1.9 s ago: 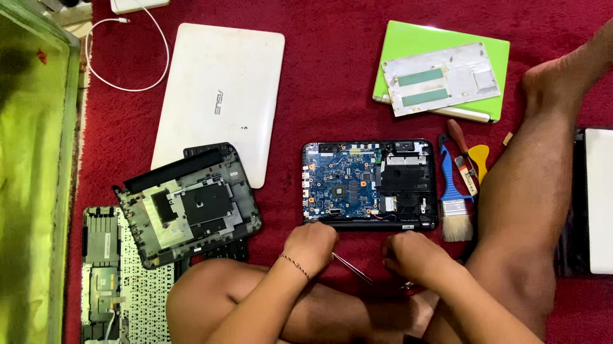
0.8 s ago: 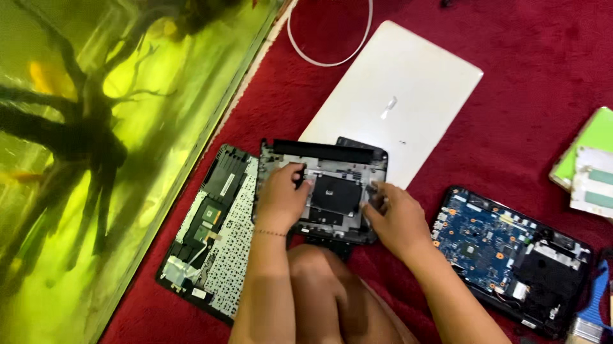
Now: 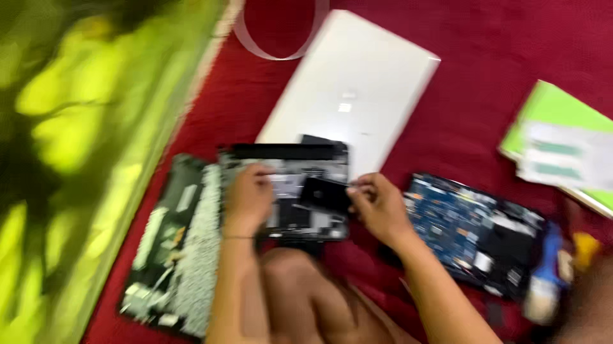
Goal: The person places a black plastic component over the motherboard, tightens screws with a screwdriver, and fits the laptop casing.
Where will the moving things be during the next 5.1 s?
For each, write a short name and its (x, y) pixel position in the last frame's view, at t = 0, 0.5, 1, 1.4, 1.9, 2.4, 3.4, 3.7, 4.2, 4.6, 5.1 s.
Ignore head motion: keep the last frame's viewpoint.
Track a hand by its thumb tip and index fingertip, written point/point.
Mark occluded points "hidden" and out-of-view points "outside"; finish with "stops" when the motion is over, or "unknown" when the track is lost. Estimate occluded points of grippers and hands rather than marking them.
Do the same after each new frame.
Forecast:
black plastic cover: (327, 195) (495, 235) (499, 240) (489, 233) (493, 233) (493, 233) (485, 231) (500, 233) stops
silver metal plate with black pad: (295, 204) (295, 204) (295, 204) (295, 204) (295, 204) (295, 204) (295, 204) (295, 204) (295, 204) (286, 203) (432, 199)
left hand: (264, 183)/(269, 173) (438, 226)/(435, 212) (471, 248)/(476, 236) (458, 246)/(467, 238) (470, 246)/(479, 236) (483, 250)/(491, 220) (482, 252)/(481, 212) (479, 245)/(475, 216) (262, 206)/(247, 192) (260, 203)/(261, 201) (393, 199)/(389, 185)
right hand: (350, 194)/(355, 184) (521, 269)/(533, 266) (528, 270)/(537, 270) (511, 266)/(520, 261) (502, 251)/(511, 224) (503, 244)/(509, 223) (518, 244)/(516, 222) (508, 241)/(518, 217) (317, 217)/(324, 187) (311, 204)/(319, 188) (465, 210)/(484, 186)

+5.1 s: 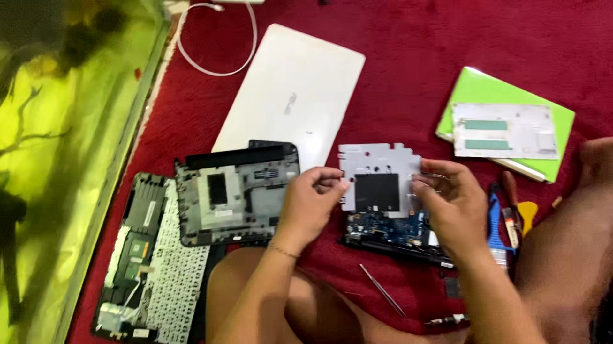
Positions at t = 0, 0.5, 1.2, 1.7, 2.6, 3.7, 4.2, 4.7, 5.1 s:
silver metal plate with black pad: (379, 181) (400, 204) (395, 206) stops
left hand: (344, 185)/(342, 174) (374, 200)/(372, 186) (369, 204)/(368, 190) (371, 211)/(370, 196) (365, 203)/(366, 193) stops
right hand: (413, 187)/(426, 163) (430, 210)/(436, 191) (420, 213)/(426, 196) stops

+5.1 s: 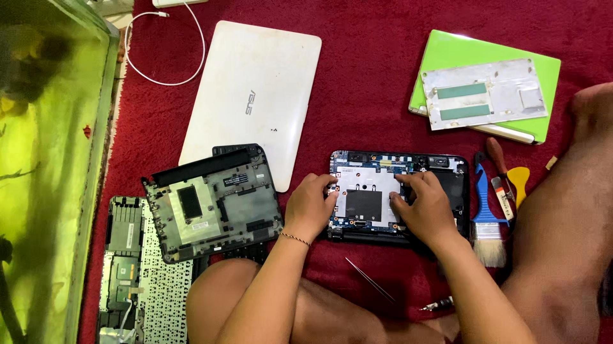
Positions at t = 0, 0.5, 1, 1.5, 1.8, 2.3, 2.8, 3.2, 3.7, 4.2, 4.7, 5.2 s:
black and silver screwdriver: (439, 305) (439, 305) (439, 305) (439, 305) (439, 305) (439, 305) (439, 305) (439, 305) (431, 292) (426, 284) (410, 215) (447, 197)
left hand: (334, 196)/(336, 183) (334, 196)/(336, 183) (334, 196)/(336, 182) (335, 197)/(336, 182) (334, 197)/(336, 183) (335, 197)/(336, 183) (334, 196)/(335, 184) (345, 194)/(343, 183) (350, 271)/(355, 268) (369, 259)/(372, 252) (368, 247)/(362, 253) (377, 242)/(377, 239)
right hand: (397, 195)/(399, 177) (398, 195)/(399, 176) (399, 193)/(400, 176) (398, 194)/(400, 176) (399, 194)/(400, 178) (399, 194)/(400, 177) (398, 195)/(399, 177) (461, 174)/(466, 169) (414, 283)/(410, 275) (433, 293)/(428, 286) (410, 230)/(407, 200) (449, 212)/(450, 193)

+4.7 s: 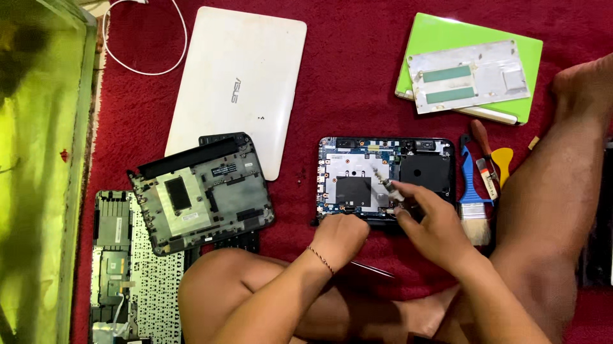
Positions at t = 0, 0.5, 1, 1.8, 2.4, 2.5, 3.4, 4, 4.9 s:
black and silver screwdriver: (396, 194) (430, 174) (429, 189) (424, 198) (401, 171) (380, 165) (357, 164) (385, 170) (399, 168)
left hand: (359, 232)/(353, 238) (366, 225)/(366, 223) (358, 192)/(356, 191) (359, 197)/(359, 193) (372, 230)/(373, 193) (372, 229)/(372, 195) (372, 223)/(372, 194) stops
right hand: (398, 211)/(394, 183) (435, 193)/(436, 174) (436, 195)/(443, 192) (431, 201)/(441, 198) (410, 172)/(423, 165) (390, 169)/(397, 158) (375, 171)/(380, 159) (401, 174)/(413, 167) (408, 175)/(417, 163)

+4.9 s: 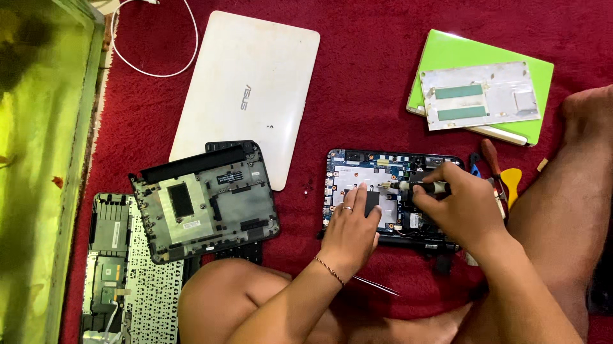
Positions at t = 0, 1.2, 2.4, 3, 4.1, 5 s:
black and silver screwdriver: (417, 187) (416, 191) (414, 209) (407, 219) (386, 224) (384, 219)
left hand: (375, 235)/(377, 210) (370, 235)/(367, 220) (342, 219)/(351, 204) stops
right hand: (418, 191)/(428, 180) (417, 194)/(429, 186) (416, 215)/(428, 208) (411, 224)/(421, 216) (395, 234)/(390, 226) (383, 219)/(401, 213)

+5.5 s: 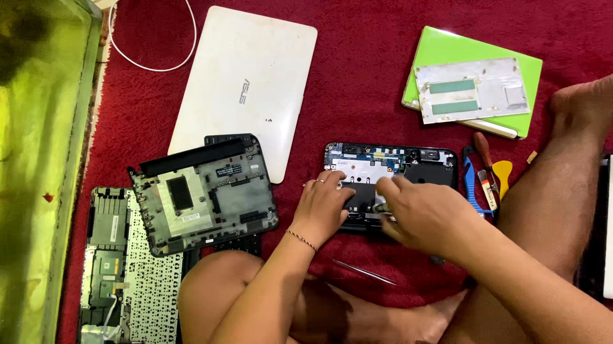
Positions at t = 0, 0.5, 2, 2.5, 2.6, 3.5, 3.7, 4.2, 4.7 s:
black and silver screwdriver: (382, 205) (386, 203) (382, 205) (400, 211) (404, 211) (418, 177) (419, 177) (417, 181) (416, 198)
left hand: (344, 213)/(349, 197) (367, 252)/(361, 247) (348, 206)/(347, 207) (346, 201)/(347, 202) (348, 201)/(350, 201) (346, 209)/(345, 209) (348, 212)/(347, 209) (351, 208)/(351, 206) (352, 186)/(357, 184)
right hand: (379, 217)/(390, 197) (387, 206)/(403, 203) (379, 215)/(387, 194) (399, 217)/(395, 204) (405, 216)/(407, 206) (419, 185)/(433, 183) (420, 184)/(434, 182) (418, 191)/(432, 186) (432, 198)/(439, 195)

